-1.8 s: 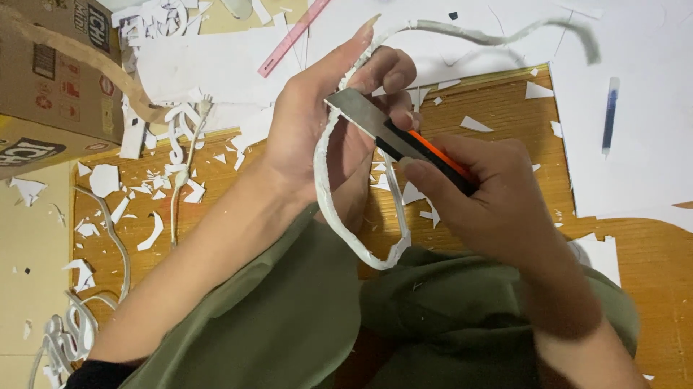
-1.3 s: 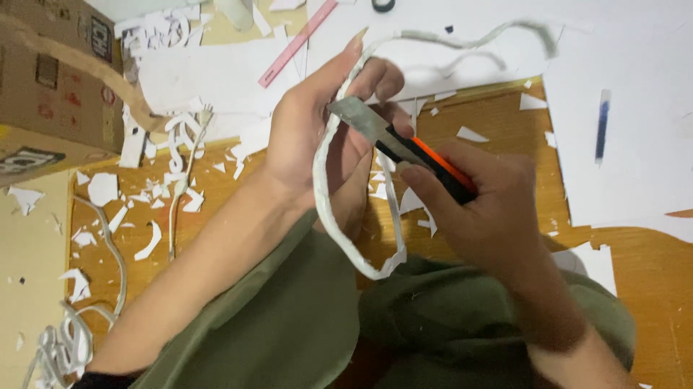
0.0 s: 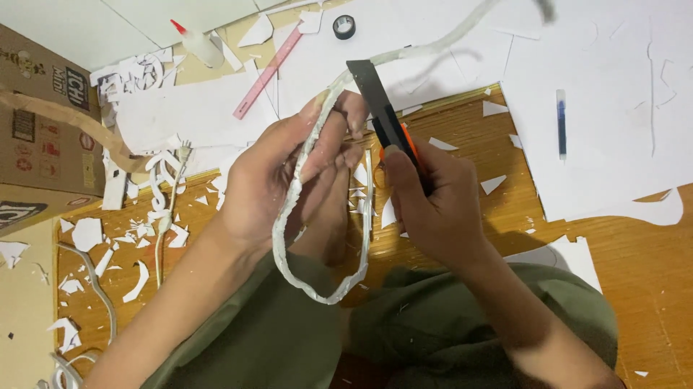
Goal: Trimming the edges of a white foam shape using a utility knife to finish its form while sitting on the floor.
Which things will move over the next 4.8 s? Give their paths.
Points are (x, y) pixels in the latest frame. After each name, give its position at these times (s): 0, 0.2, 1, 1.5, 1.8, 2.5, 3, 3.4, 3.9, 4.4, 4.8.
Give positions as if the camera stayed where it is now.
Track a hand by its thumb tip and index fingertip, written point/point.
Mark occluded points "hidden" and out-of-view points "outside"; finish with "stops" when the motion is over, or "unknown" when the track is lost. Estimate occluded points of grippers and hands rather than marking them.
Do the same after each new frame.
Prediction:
orange and black utility knife: (390, 130) (387, 127) (356, 194) (377, 186) (424, 155) (562, 115) (419, 119) (433, 121) (411, 128) stops
long curved white foam-edged strip: (318, 124) (311, 127) (296, 107) (302, 124) (352, 93) (444, 102) (365, 71) (388, 105) (365, 109) (355, 103) (355, 104)
left hand: (310, 112)/(308, 182) (309, 102)/(304, 176) (247, 71)/(314, 60) (268, 75)/(302, 81) (279, 66)/(305, 74) (398, 158)/(402, 164) (327, 105)/(348, 118) (331, 151)/(353, 162) (322, 150)/(346, 181) (313, 142)/(333, 182) (313, 141)/(334, 179)
right hand: (391, 157)/(397, 193) (393, 151)/(389, 187) (323, 241)/(328, 231) (354, 227)/(345, 224) (389, 178)/(393, 179) (585, 68)/(569, 39) (421, 142)/(400, 152) (436, 133)/(428, 146) (412, 146)/(407, 147) (407, 148)/(411, 156) (408, 148)/(415, 150)

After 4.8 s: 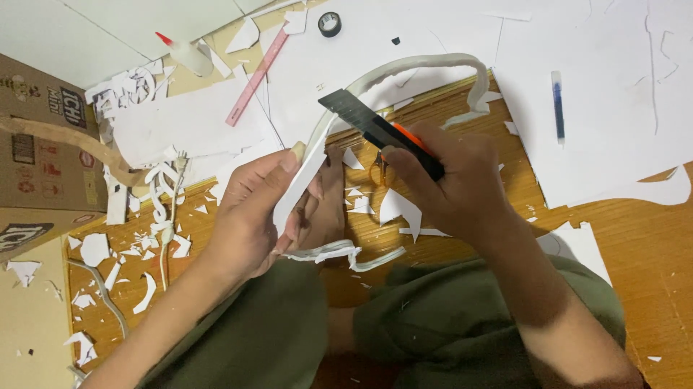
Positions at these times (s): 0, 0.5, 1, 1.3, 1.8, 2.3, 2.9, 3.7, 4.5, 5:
orange and black utility knife: (388, 135) (373, 147) (364, 150) (362, 155) (365, 155) (343, 172) (361, 155) (353, 163) (342, 179) (346, 180)
long curved white foam-edged strip: (328, 117) (329, 111) (324, 106) (320, 109) (320, 111) (291, 120) (282, 133) (286, 140) (285, 144) (291, 145)
left hand: (290, 157)/(314, 193) (293, 144)/(320, 134) (288, 139)/(321, 126) (292, 138)/(328, 142) (302, 155)/(342, 158) (267, 78)/(299, 94) (293, 100)/(328, 102) (292, 110)/(290, 137) (291, 103)/(302, 131) (299, 101)/(314, 129)
right hand: (388, 155)/(397, 155) (378, 167)/(384, 164) (372, 172)/(385, 174) (369, 177)/(382, 173) (373, 176)/(380, 192) (361, 187)/(364, 223) (364, 178)/(369, 159) (359, 184)/(359, 171) (356, 198)/(368, 215) (361, 198)/(373, 217)

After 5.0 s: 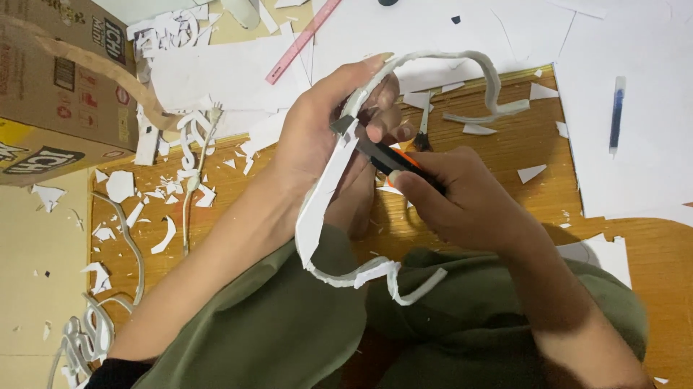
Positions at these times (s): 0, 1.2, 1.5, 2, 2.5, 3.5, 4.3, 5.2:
orange and black utility knife: (390, 159) (394, 180) (365, 216) hidden hidden (563, 231) (587, 292) (566, 251)
long curved white foam-edged strip: (352, 110) (171, 233) hidden hidden hidden hidden hidden hidden
right hand: (404, 180)/(411, 202) (403, 233)/(444, 258) (396, 320)/(405, 280) unknown

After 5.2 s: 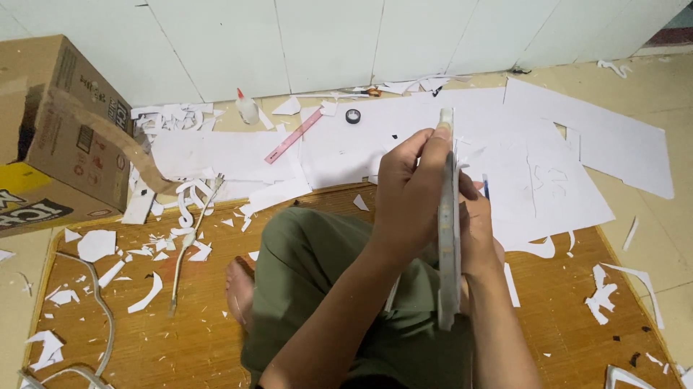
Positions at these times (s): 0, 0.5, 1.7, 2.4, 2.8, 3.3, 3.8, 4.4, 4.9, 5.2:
orange and black utility knife: (438, 237) (434, 233) (392, 195) (356, 205) (349, 208) (370, 227) (407, 245) (395, 232) (402, 176) (395, 174)
long curved white foam-edged strip: (447, 184) (439, 181) (390, 140) (339, 146) (337, 148) (349, 179) (397, 177) (364, 180) (357, 174) (348, 175)
left hand: (442, 131)/(468, 163) (431, 135)/(447, 172) (378, 158)/(390, 173) (321, 153)/(344, 124) (321, 150)/(340, 141) (335, 154)/(368, 176) (388, 143)/(402, 157) (353, 144)/(366, 155) (357, 157)/(365, 189) (343, 173)/(349, 209)
right hand: (457, 202)/(424, 205) (440, 216)/(427, 208) (393, 210)/(407, 255) (361, 221)/(355, 231) (361, 226)/(373, 252) (375, 208)/(362, 243) (417, 191)/(403, 234) (409, 213)/(397, 259) (382, 182)/(373, 194) (365, 178)/(365, 184)

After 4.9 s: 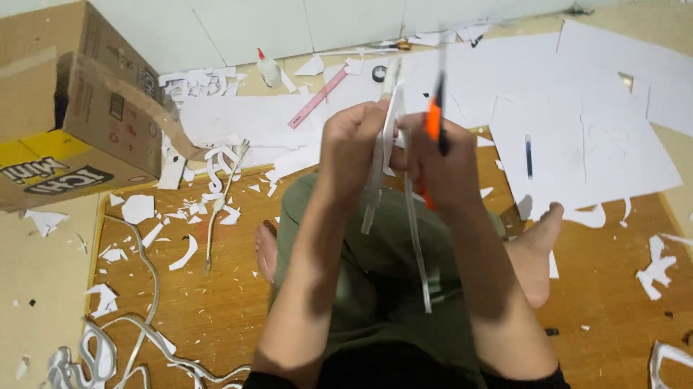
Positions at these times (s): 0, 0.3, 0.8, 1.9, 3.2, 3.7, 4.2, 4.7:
orange and black utility knife: (435, 121) (428, 118) (524, 142) (388, 72) (373, 115) (371, 125) (359, 141) (353, 172)
long curved white foam-edged strip: (384, 119) (375, 119) (341, 113) (345, 111) (331, 105) (339, 108) (336, 108) (322, 111)
left hand: (385, 97)/(393, 134) (369, 116)/(375, 157) (331, 115)/(330, 155) (333, 101)/(346, 133) (315, 107)/(349, 86) (361, 124)/(368, 103) (323, 100)/(344, 107) (337, 125)/(340, 85)
right hand: (412, 128)/(402, 143) (394, 124)/(393, 131) (525, 119)/(499, 122) (353, 99)/(359, 114) (390, 126)/(391, 136) (386, 137)/(386, 147) (379, 142)/(381, 181) (371, 167)/(376, 207)

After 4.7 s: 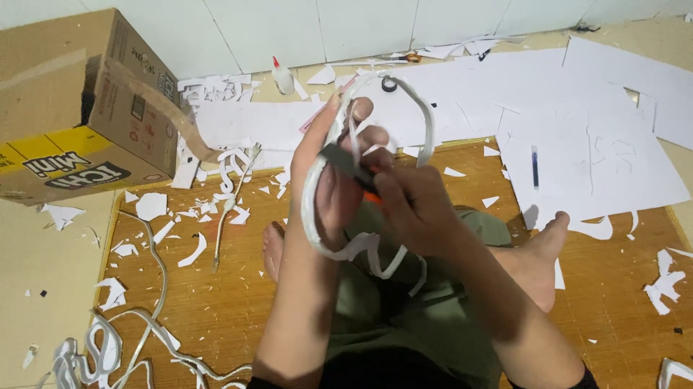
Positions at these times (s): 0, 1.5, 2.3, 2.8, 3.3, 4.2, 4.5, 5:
orange and black utility knife: (366, 179) (380, 135) (344, 188) (335, 211) (374, 181) (444, 101) (412, 113) (309, 173)
long curved white foam-edged strip: (339, 119) (346, 116) (335, 126) (333, 125) (312, 106) (307, 60) (293, 105) (237, 99)
left hand: (354, 134)/(356, 94) (353, 136)/(364, 88) (342, 140)/(344, 94) (328, 95)/(354, 79) (270, 57)/(288, 37) outside (187, 103)/(218, 115) (234, 133)/(269, 132)
right hand: (384, 175)/(387, 215) (393, 151)/(394, 160) (360, 194)/(357, 190) (352, 217)/(338, 220) (358, 221)/(363, 190) (424, 138)/(422, 160) (382, 154)/(381, 165) (310, 205)/(307, 188)

